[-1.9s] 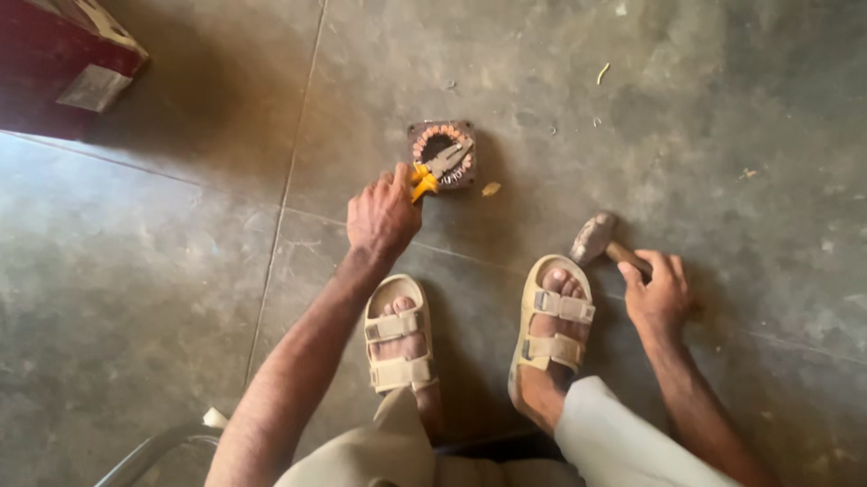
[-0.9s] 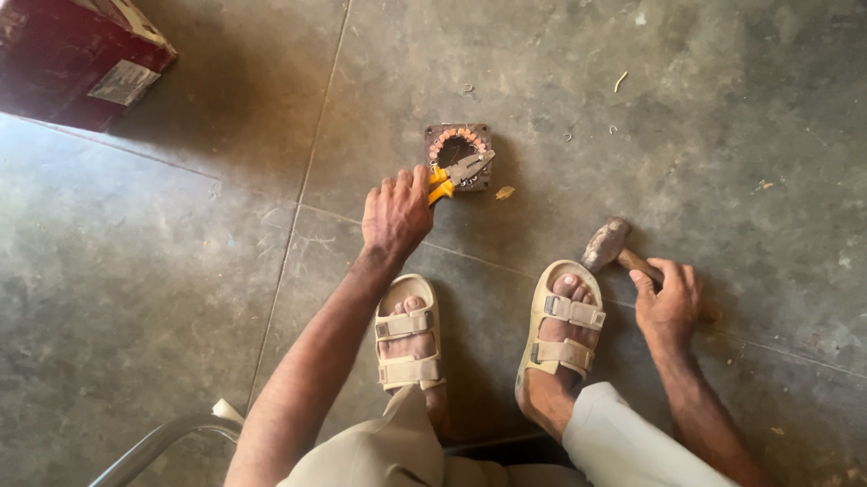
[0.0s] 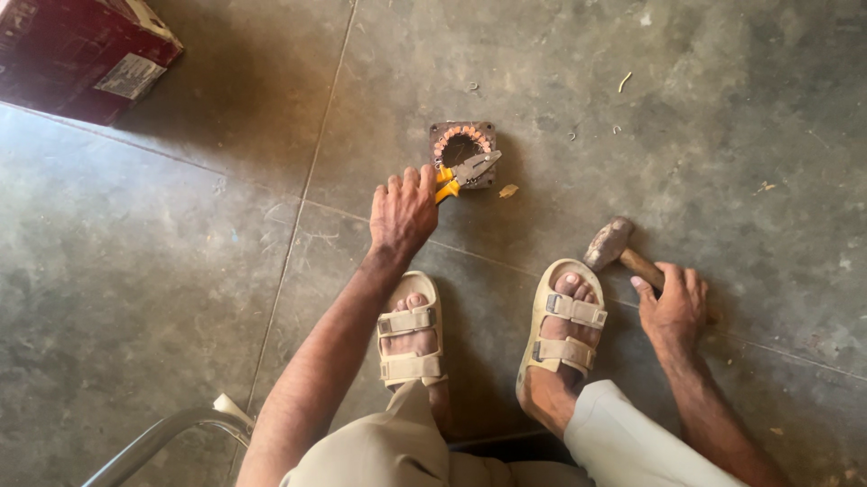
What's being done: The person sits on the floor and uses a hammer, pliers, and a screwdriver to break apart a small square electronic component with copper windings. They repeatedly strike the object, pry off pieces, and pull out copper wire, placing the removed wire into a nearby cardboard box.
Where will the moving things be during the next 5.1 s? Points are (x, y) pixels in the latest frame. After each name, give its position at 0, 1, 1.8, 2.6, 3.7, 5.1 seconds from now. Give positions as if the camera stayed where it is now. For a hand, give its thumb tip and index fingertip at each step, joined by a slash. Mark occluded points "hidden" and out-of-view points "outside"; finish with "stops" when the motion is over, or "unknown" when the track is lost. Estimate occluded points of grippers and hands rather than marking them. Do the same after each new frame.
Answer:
yellow-handled pliers: (448, 181) (459, 184) (463, 189) (451, 192) (458, 195) (467, 195)
wooden-handled hammer: (631, 258) (585, 216) (610, 170) (534, 221) (524, 205) (559, 206)
left hand: (426, 191)/(422, 181) (435, 191)/(434, 181) (439, 195)/(437, 187) (427, 197)/(428, 174) (439, 195)/(434, 193) (444, 202)/(441, 198)
right hand: (632, 282)/(659, 265) (585, 255)/(579, 259) (576, 213)/(585, 220) (532, 245)/(557, 259) (525, 227)/(550, 226) (543, 227)/(562, 222)

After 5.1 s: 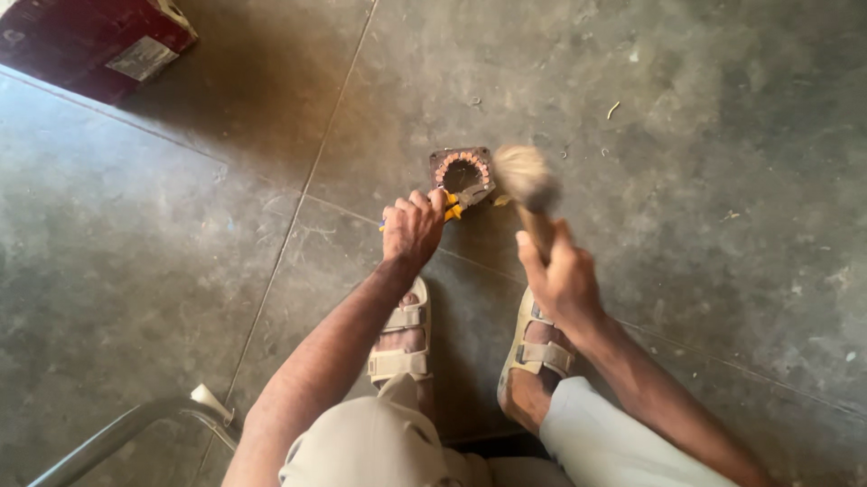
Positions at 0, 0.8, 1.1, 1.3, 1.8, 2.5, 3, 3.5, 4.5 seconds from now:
square motor stator with copper windings: (462, 176) (462, 176) (462, 176) (462, 176) (462, 176) (466, 181) (472, 182) stops
yellow-handled pliers: (451, 206) (455, 208) (457, 225) (467, 248) (501, 267) (489, 242) (491, 240) (497, 240) (500, 240)
wooden-handled hammer: (535, 219) (528, 234) (589, 262) (602, 261) (612, 270) stops
left hand: (430, 210)/(427, 207) (431, 220)/(433, 206) (456, 260)/(452, 241) (479, 290)/(463, 273) (502, 315)/(486, 275) (453, 229)/(455, 147) (456, 226)/(462, 146) (464, 225)/(465, 146) (470, 229)/(462, 147)
right hand: (519, 236)/(537, 234) (529, 263)/(549, 270) (583, 288)/(605, 282) (565, 290)/(574, 282) (499, 278)/(485, 275) (487, 273)/(481, 267) (489, 280)/(484, 266) (482, 264)/(472, 271) (497, 264)/(486, 248)

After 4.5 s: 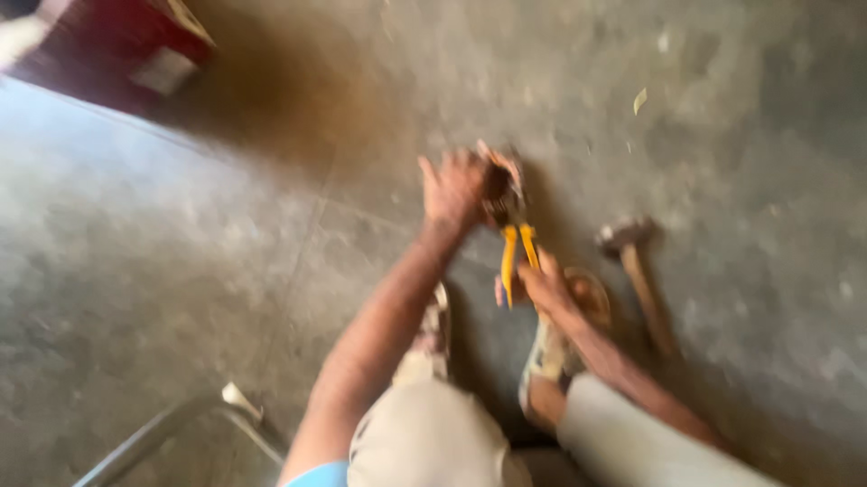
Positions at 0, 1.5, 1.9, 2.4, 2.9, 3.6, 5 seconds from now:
square motor stator with copper windings: (494, 184) (507, 187) (514, 187) (514, 186) (507, 182) (488, 180) (493, 181)
left hand: (488, 227)/(480, 144) (498, 227)/(492, 150) (509, 228)/(500, 147) (506, 227)/(498, 149) (497, 231)/(491, 147) (478, 226)/(475, 140) (496, 213)/(481, 134)
right hand: (515, 263)/(505, 247) (535, 274)/(528, 263) (529, 284)/(513, 273) (526, 274)/(513, 266) (542, 238)/(524, 258) (516, 270)/(512, 266) (500, 258)/(503, 265)

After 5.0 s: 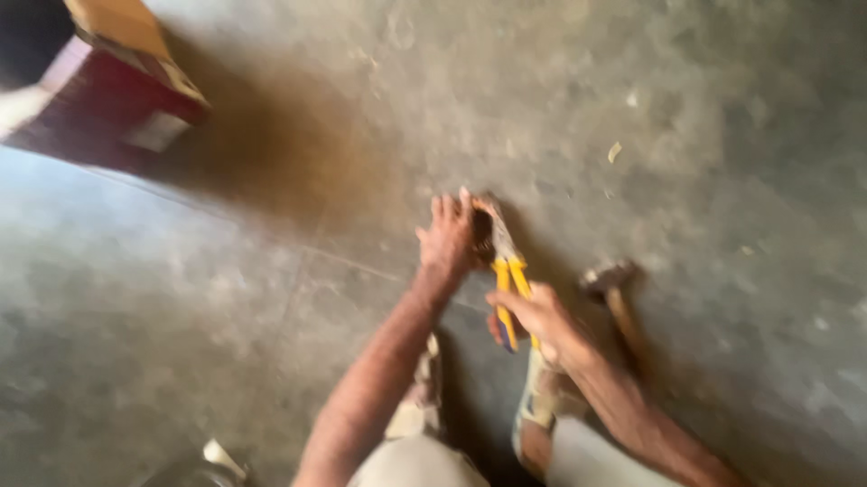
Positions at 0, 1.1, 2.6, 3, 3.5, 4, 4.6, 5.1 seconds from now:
square motor stator with copper windings: (480, 230) (496, 227) (507, 236) (472, 255) (476, 260) (473, 260) (483, 252) (492, 245)
yellow-handled pliers: (509, 272) (529, 274) (549, 329) (529, 320) (505, 301) (515, 304) (503, 296) (505, 292)
left hand: (484, 258)/(467, 186) (495, 259)/(483, 183) (494, 281)/(505, 191) (480, 280)/(479, 202) (487, 278)/(466, 203) (486, 281)/(473, 209) (502, 263)/(467, 190) (518, 276)/(501, 196)
right hand: (490, 304)/(492, 310) (514, 301)/(516, 310) (545, 345)/(527, 334) (523, 345)/(514, 328) (495, 322)/(498, 327) (504, 325)/(501, 314) (494, 312)/(515, 308) (491, 299)/(502, 312)

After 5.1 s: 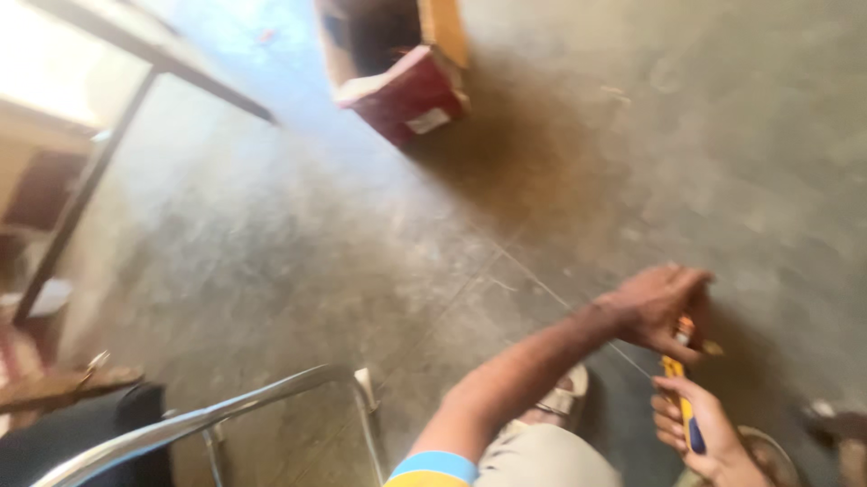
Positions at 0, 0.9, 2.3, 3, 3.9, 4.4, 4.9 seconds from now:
square motor stator with copper windings: (685, 322) (667, 325) (675, 337) (646, 326) (651, 346) stops
yellow-handled pliers: (676, 377) (691, 381) (707, 394) (683, 407) (717, 440) (731, 440) (729, 439)
left hand: (706, 366)/(717, 278) (680, 368)/(709, 287) (673, 374)/(693, 293) (663, 351)/(642, 285) (664, 366)/(621, 329) (676, 368)/(642, 332) (670, 364)/(653, 340)
right hand: (656, 377)/(665, 396) (674, 384)/(684, 398) (691, 417)/(710, 423) (679, 439)/(684, 407) (708, 459)/(698, 441) (725, 462)/(713, 435) (724, 465)/(711, 436)

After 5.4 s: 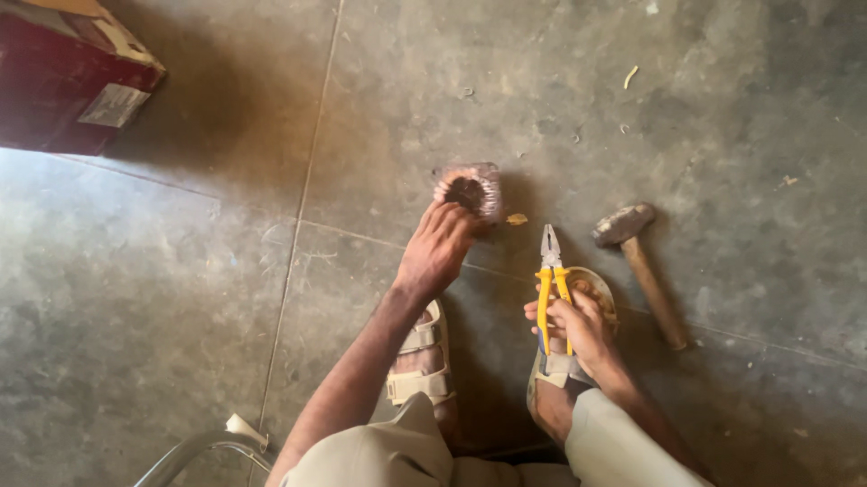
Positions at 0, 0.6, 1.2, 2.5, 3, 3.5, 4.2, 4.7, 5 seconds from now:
square motor stator with copper windings: (466, 193) (471, 192) (461, 199) (474, 192) (475, 193) (481, 185) (499, 185) stops
yellow-handled pliers: (553, 280) (552, 277) (485, 274) (412, 199) stops
wooden-handled hammer: (638, 260) (638, 260) (638, 260) (518, 223) (524, 227) (578, 180) (560, 211) (558, 219) (600, 200)
left hand: (470, 239)/(474, 214) (495, 216)/(488, 194) (503, 285)/(508, 279) (450, 203)/(419, 219) (456, 201)/(421, 213) (459, 201)/(420, 218) (453, 207)/(419, 216) (443, 210)/(415, 216) (428, 210)/(405, 216)
right hand: (555, 304)/(543, 287) (554, 300)/(542, 286) (495, 338)/(505, 276) (519, 243)/(545, 232) (534, 243)/(552, 252) (559, 206)/(579, 204) (553, 235)/(573, 246) (551, 239)/(577, 245) (589, 236)/(613, 239)

